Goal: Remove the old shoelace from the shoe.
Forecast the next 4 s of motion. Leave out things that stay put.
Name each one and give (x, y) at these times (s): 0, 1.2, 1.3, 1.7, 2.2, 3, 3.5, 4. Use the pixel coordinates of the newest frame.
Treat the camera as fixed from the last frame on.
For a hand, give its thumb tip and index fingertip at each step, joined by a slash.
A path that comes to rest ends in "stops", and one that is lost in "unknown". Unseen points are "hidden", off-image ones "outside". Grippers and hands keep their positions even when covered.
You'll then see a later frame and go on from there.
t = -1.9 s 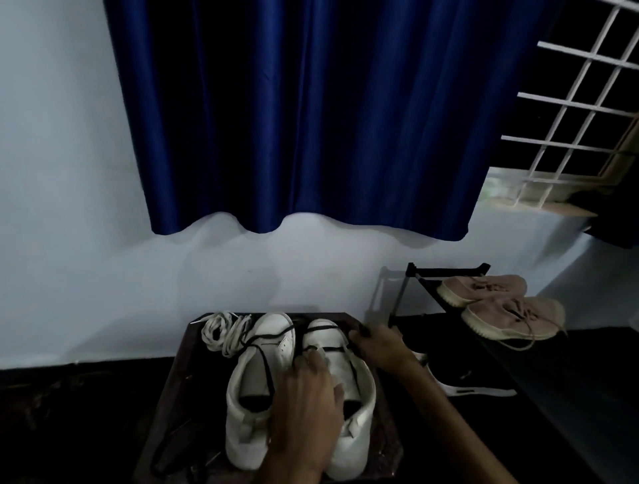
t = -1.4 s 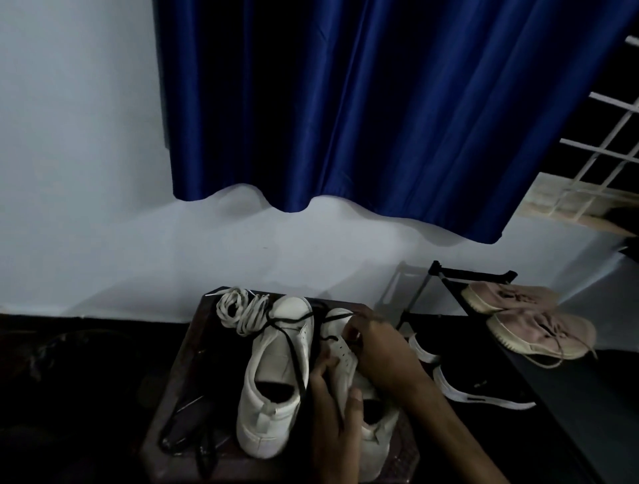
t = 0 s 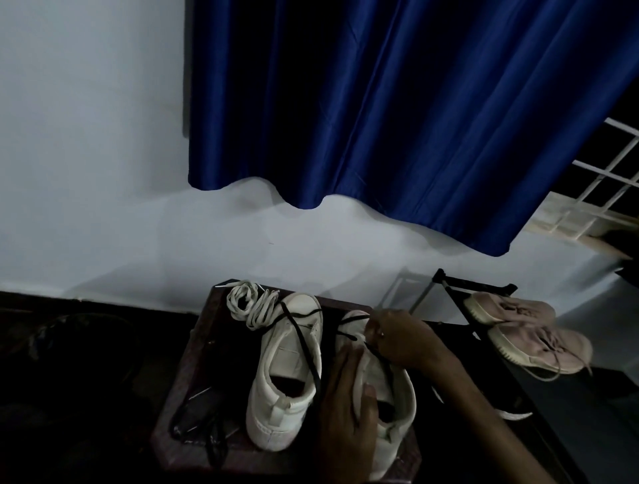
black shoelace: (341, 327) (376, 347) (365, 342) (359, 335) (388, 346) (415, 309) (376, 331) (411, 320)
left hand: (366, 384)/(366, 348) (367, 385)/(367, 356) stops
right hand: (367, 334)/(372, 341) (408, 312)/(402, 313) (382, 330)/(375, 328) (383, 343)/(381, 346) (400, 287)/(415, 306) (447, 290)/(446, 286) (371, 341)/(371, 338) (434, 302)/(433, 299)

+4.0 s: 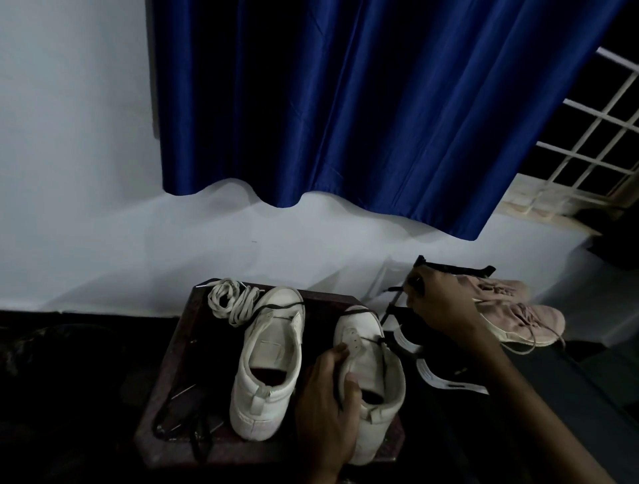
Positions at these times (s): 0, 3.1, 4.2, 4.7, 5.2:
black shoelace: (391, 305) (382, 327) (360, 297) (370, 310) (316, 295)
left hand: (351, 374)/(350, 345) (377, 330)/(370, 324) (344, 270)/(353, 267) (379, 323)/(377, 312) (374, 339)/(366, 330)
right hand: (412, 287)/(412, 284) (392, 362)/(393, 358) (380, 368)/(383, 363) (390, 359)/(379, 354) (392, 357)/(382, 348)

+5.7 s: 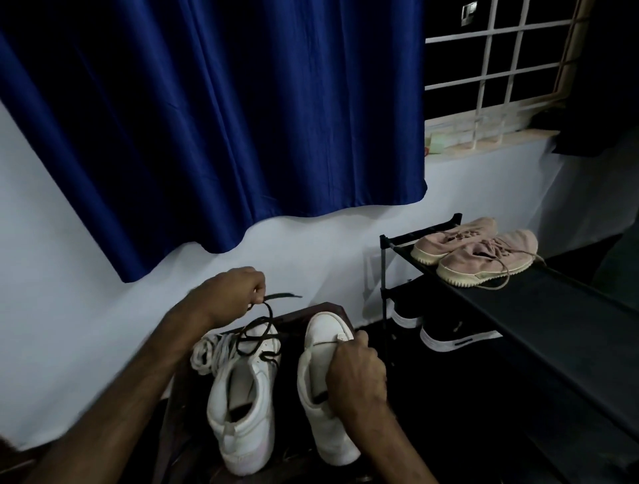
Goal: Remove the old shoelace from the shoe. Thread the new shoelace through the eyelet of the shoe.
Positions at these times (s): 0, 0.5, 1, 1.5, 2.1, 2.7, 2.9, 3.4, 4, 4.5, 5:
black shoelace: (260, 327) (244, 309) (203, 300) (235, 276) (230, 294) (283, 311) (263, 335) (266, 338) (212, 298) (148, 392) (128, 428)
left hand: (249, 293)/(257, 299) (225, 279)/(224, 284) (139, 259)/(140, 256) (217, 262)/(257, 294) (222, 294)/(236, 304) (271, 319)/(266, 348) (234, 312)/(240, 331) (244, 336)/(243, 336) (228, 288)/(239, 310) (152, 378)/(169, 377) (115, 416)/(133, 421)
right hand: (348, 345)/(345, 340) (266, 331)/(271, 299) (227, 311)/(227, 333) (248, 206)/(228, 198) (224, 274)/(235, 304) (288, 271)/(277, 284) (262, 330)/(271, 337) (255, 331)/(279, 329) (184, 241)/(191, 261) (144, 360)/(134, 391) (157, 461)/(167, 421)

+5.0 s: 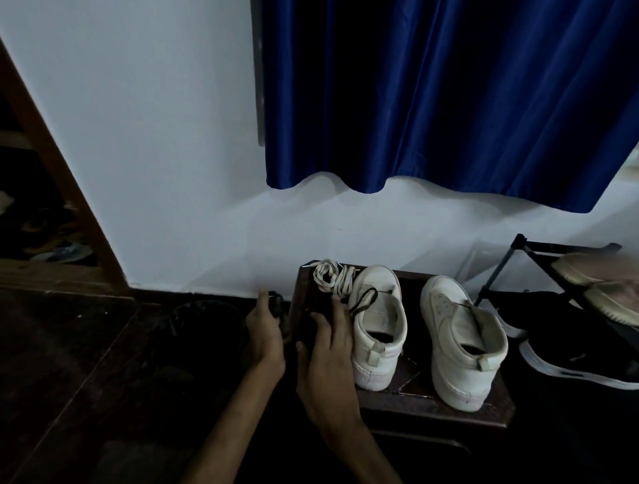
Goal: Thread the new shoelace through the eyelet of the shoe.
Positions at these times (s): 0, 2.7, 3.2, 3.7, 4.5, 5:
black shoelace: (277, 306) (355, 298) (317, 290) (281, 282) (282, 286) (241, 309)
black shoelace: hidden (357, 304) (306, 302) (257, 300) (273, 302) (235, 318)
left hand: (267, 292)/(283, 303) (345, 272)/(344, 277) unknown

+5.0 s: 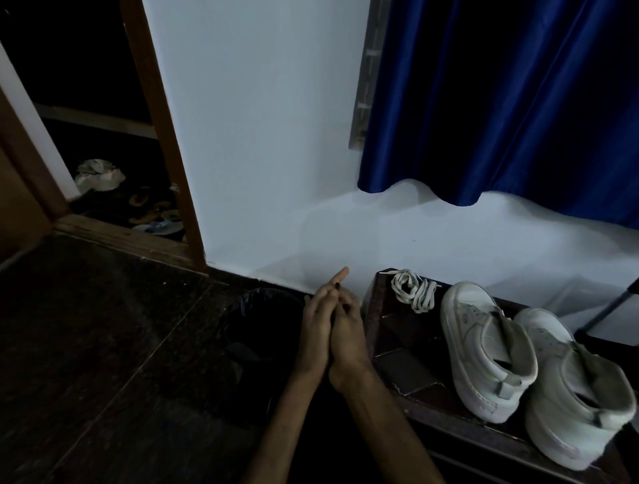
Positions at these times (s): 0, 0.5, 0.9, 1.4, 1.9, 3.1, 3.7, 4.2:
black shoelace: (325, 304) (289, 315) hidden hidden hidden hidden hidden hidden
black shoelace: (323, 312) (289, 318) hidden hidden hidden hidden hidden hidden
white shoelace: (423, 295) (423, 295) (423, 295) (423, 295) (423, 295) (463, 264) (543, 227) (597, 243)

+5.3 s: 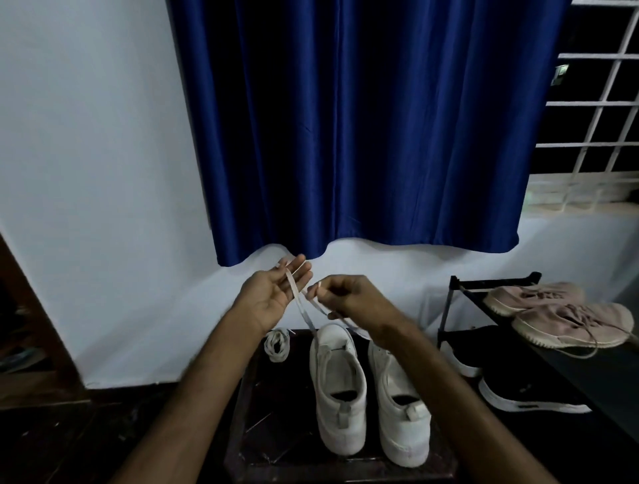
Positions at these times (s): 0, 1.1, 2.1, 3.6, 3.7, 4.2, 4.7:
white shoelace: (306, 305) (318, 328) (331, 348) (325, 350) (340, 349) (343, 354) (333, 364)
white sneaker: (338, 389) (338, 389) (335, 406) (336, 395) (337, 395) (338, 405) (334, 410)
left hand: (288, 267)/(293, 259) (325, 330)/(323, 326) (317, 381)/(326, 357) (331, 355)/(344, 357) (334, 348)/(340, 352) (336, 355)/(337, 354) (326, 361)/(322, 359)
right hand: (318, 291)/(312, 299) (323, 309)/(320, 321) (355, 344)/(352, 343) (348, 366)/(351, 346) (347, 366)/(350, 348) (345, 363)/(349, 348) (348, 345)/(343, 344)

